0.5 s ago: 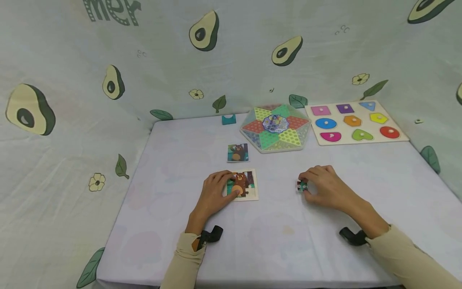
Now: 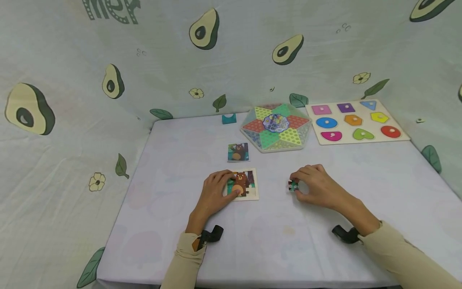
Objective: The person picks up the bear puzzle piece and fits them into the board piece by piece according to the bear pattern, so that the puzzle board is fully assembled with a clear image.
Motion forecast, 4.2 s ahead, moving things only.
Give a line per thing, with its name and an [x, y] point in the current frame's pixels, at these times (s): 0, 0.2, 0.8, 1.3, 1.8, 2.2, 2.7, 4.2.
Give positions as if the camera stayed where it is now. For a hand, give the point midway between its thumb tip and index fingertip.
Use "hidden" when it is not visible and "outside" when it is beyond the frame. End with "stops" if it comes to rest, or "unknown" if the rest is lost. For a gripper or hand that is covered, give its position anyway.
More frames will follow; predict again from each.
teal and brown jigsaw puzzle piece: [293, 185] [290, 185] [280, 185] [271, 185] [266, 186] [261, 188] [256, 188] [251, 190]
right hand: [297, 188] [294, 188] [283, 188] [274, 188] [268, 189] [264, 190] [258, 190] [253, 193]

